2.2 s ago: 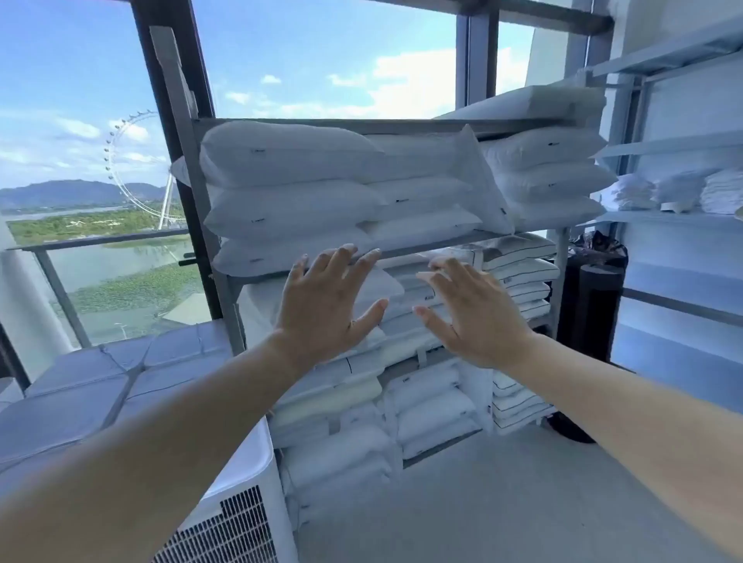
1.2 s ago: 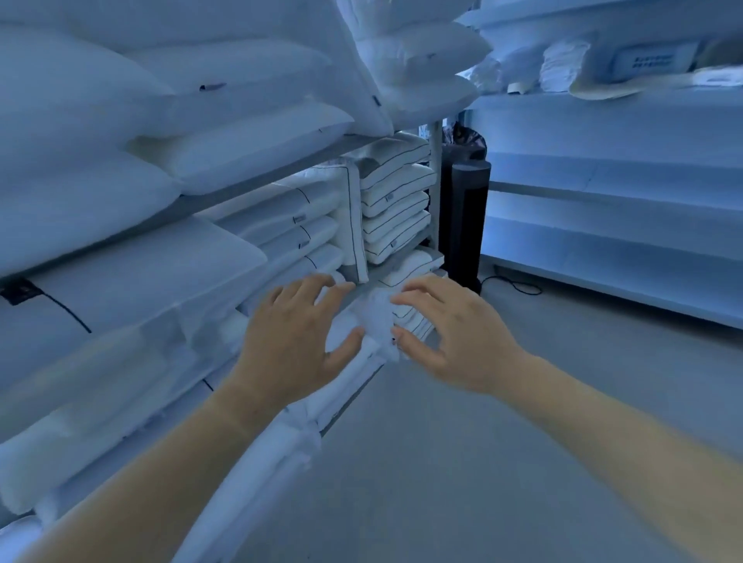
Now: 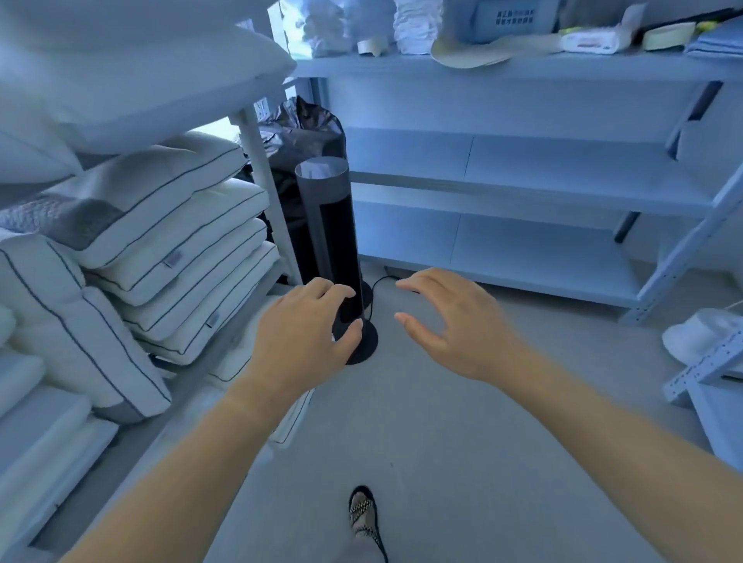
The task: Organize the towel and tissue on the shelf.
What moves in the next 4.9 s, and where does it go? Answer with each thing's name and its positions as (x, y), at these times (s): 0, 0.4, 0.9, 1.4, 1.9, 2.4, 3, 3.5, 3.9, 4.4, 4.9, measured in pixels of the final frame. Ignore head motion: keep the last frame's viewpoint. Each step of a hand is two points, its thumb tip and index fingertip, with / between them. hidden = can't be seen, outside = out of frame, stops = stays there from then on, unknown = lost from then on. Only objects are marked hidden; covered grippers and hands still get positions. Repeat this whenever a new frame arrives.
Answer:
left hand: (356, 318)/(350, 293) (370, 183)/(365, 172) (408, 141)/(407, 135) (437, 100)/(435, 96) (403, 73)/(400, 76) (387, 55)/(384, 59) (387, 48)/(383, 49) (404, 43)/(401, 43) (430, 37)/(431, 36) (483, 35)/(487, 32) (568, 23)/(574, 17)
right hand: (400, 315)/(400, 287) (393, 190)/(396, 180) (426, 143)/(428, 136) (450, 98)/(451, 93) (411, 73)/(411, 73) (392, 54)/(393, 54) (388, 47)/(387, 46) (406, 40)/(405, 37) (434, 40)/(435, 38) (486, 38)/(490, 36) (574, 32)/(578, 30)

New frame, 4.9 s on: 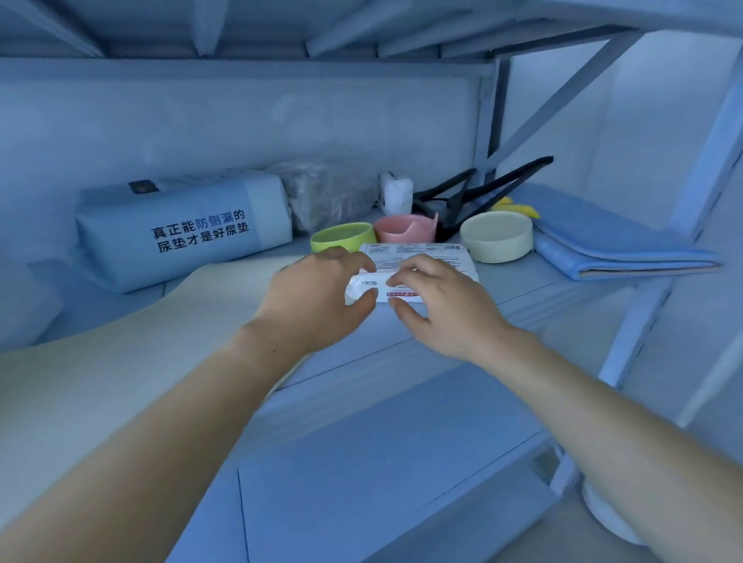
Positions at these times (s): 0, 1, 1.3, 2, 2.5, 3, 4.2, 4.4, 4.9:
large white wet wipes pack: (413, 269) (412, 275) (418, 278) (433, 275) (438, 255) (405, 259) (412, 285) stops
left hand: (373, 286)/(375, 263) (439, 290)/(441, 247) (449, 288)/(451, 245) (439, 308)/(440, 242) (456, 250)/(437, 215) (405, 248)/(353, 178) (438, 258)/(444, 240) (482, 246)/(488, 222) (597, 227)/(592, 223)
right hand: (394, 298)/(390, 282) (470, 305)/(461, 254) (476, 315)/(468, 253) (478, 281)/(454, 241) (467, 246)/(484, 170) (423, 297)/(423, 233) (461, 270)/(458, 249) (502, 251)/(497, 230) (613, 235)/(603, 220)

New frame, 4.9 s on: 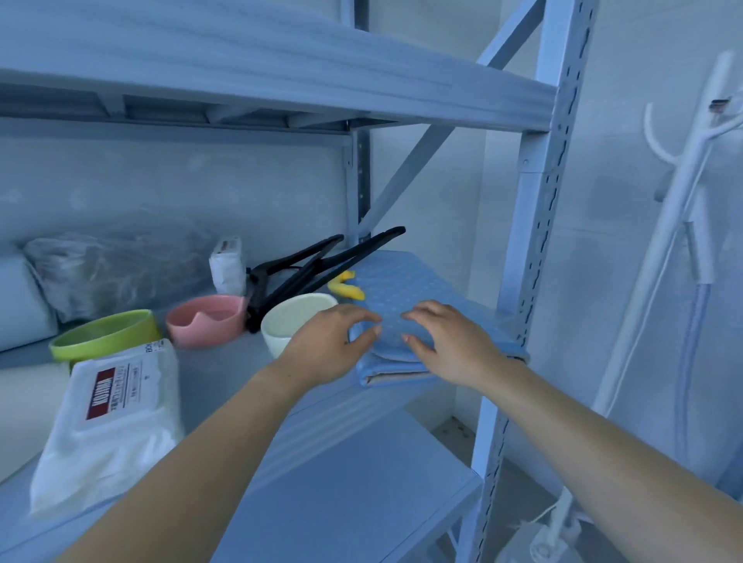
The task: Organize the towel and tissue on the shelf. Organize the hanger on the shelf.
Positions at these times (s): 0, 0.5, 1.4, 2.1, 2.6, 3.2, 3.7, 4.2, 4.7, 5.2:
folded blue polka-dot towel: (418, 311) (431, 314) (418, 323) (430, 314) (431, 318) (432, 326) stops
black clothes hanger: (323, 270) (323, 270) (323, 270) (323, 270) (323, 270) (323, 270) (323, 270) (295, 285) (296, 281) (312, 275)
left hand: (378, 326)/(381, 317) (403, 325)/(404, 334) (414, 346)/(412, 332) (456, 345)/(448, 327) (476, 354)/(462, 337) (401, 311)/(396, 295) (280, 269)/(283, 256) (263, 275)/(268, 265) (265, 279)/(271, 269) (303, 281)/(306, 284)
right hand: (403, 332)/(402, 311) (439, 335)/(427, 322) (443, 342)/(426, 328) (475, 336)/(450, 323) (489, 343)/(462, 327) (422, 304)/(403, 289) (324, 265)/(312, 250) (318, 279)/(309, 247) (320, 277)/(313, 254) (325, 279)/(322, 276)

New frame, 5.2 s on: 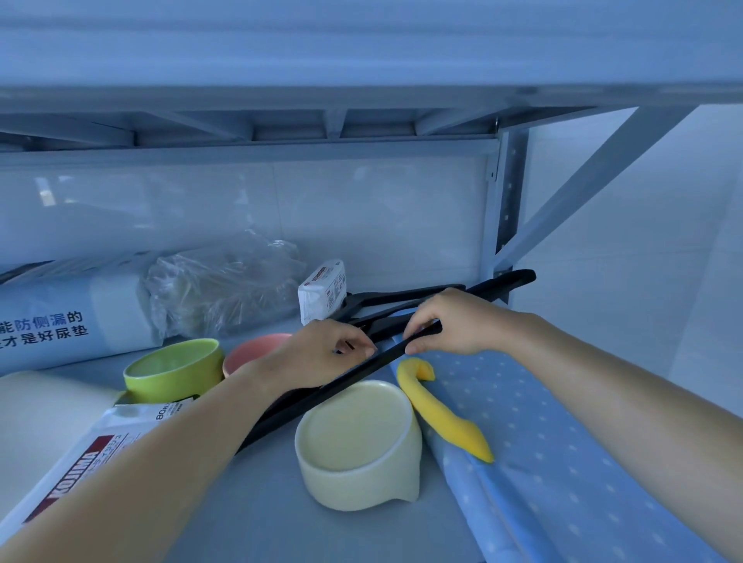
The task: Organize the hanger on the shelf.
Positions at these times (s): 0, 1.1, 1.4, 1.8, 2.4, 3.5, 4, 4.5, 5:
black clothes hanger: (387, 340) (431, 342) (431, 361) (411, 362) (405, 340) (455, 348) (447, 341) (472, 332) (470, 333)
left hand: (370, 349)/(377, 352) (416, 352)/(424, 338) (378, 362)/(386, 366) (333, 373)/(321, 385) (322, 365)/(322, 352) (371, 354)/(377, 349) (363, 335)/(368, 339) (366, 318)/(370, 319) (358, 336)/(351, 334)
right hand: (402, 352)/(403, 343) (467, 344)/(460, 336) (463, 377)/(465, 374) (457, 365)/(453, 358) (454, 349)/(446, 337) (508, 370)/(497, 356) (492, 355)/(483, 346) (517, 348)/(509, 342) (517, 355)/(509, 350)

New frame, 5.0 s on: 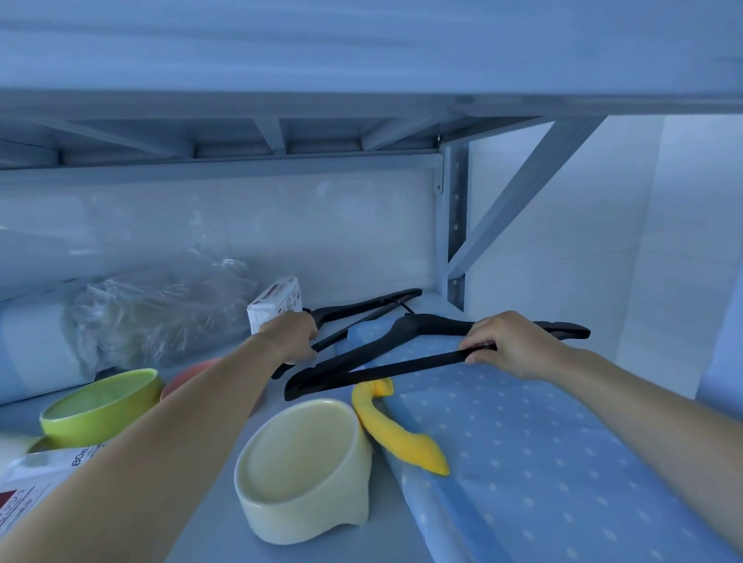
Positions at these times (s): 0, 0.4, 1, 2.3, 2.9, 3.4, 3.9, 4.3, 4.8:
black clothes hanger: (421, 341) (418, 343) (415, 344) (421, 351) (418, 348) (421, 348) (428, 346) (438, 342) (438, 342)
black clothes hanger: (346, 318) (347, 309) (365, 278) (428, 327) (423, 327) (423, 327) (427, 325) (438, 321) (438, 321)
left hand: (310, 353)/(302, 351) (294, 330)/(306, 329) (308, 303)/(322, 298) (375, 367)/(381, 348) (382, 365)/(382, 345) (379, 368)/(383, 350) (331, 359)/(338, 346) (239, 378)/(252, 365) (142, 372)/(158, 361)
right hand: (466, 359)/(458, 355) (464, 359)/(456, 354) (461, 358)/(456, 340) (447, 362)/(437, 337) (450, 361)/(443, 346) (452, 364)/(441, 348) (416, 360)/(402, 335) (330, 361)/(315, 335) (256, 331)/(250, 314)

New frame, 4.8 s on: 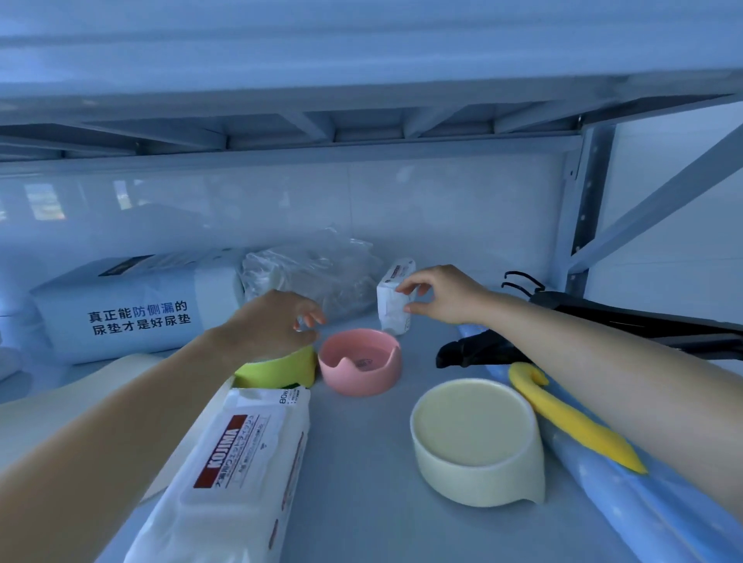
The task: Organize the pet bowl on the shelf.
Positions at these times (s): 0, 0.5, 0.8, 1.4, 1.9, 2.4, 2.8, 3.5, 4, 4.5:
small white tissue pack: (396, 296) (397, 301) (404, 297) (428, 304) (430, 316) (418, 316) stops
left hand: (314, 333)/(325, 325) (337, 323)/(345, 317) (360, 320)/(366, 311) (391, 302)/(408, 296) (405, 318)/(415, 301) (412, 323)/(409, 319) (406, 324)/(408, 317) (420, 361)/(434, 354) (504, 474)/(505, 428) (482, 523)/(503, 453)
right hand: (404, 308)/(396, 291) (397, 297)/(389, 296) (407, 294)/(406, 296) (442, 305)/(444, 303) (436, 324)/(433, 301) (448, 326)/(421, 307) (440, 326)/(417, 309) (438, 359)/(429, 347) (517, 440)/(506, 424) (565, 518)/(510, 465)

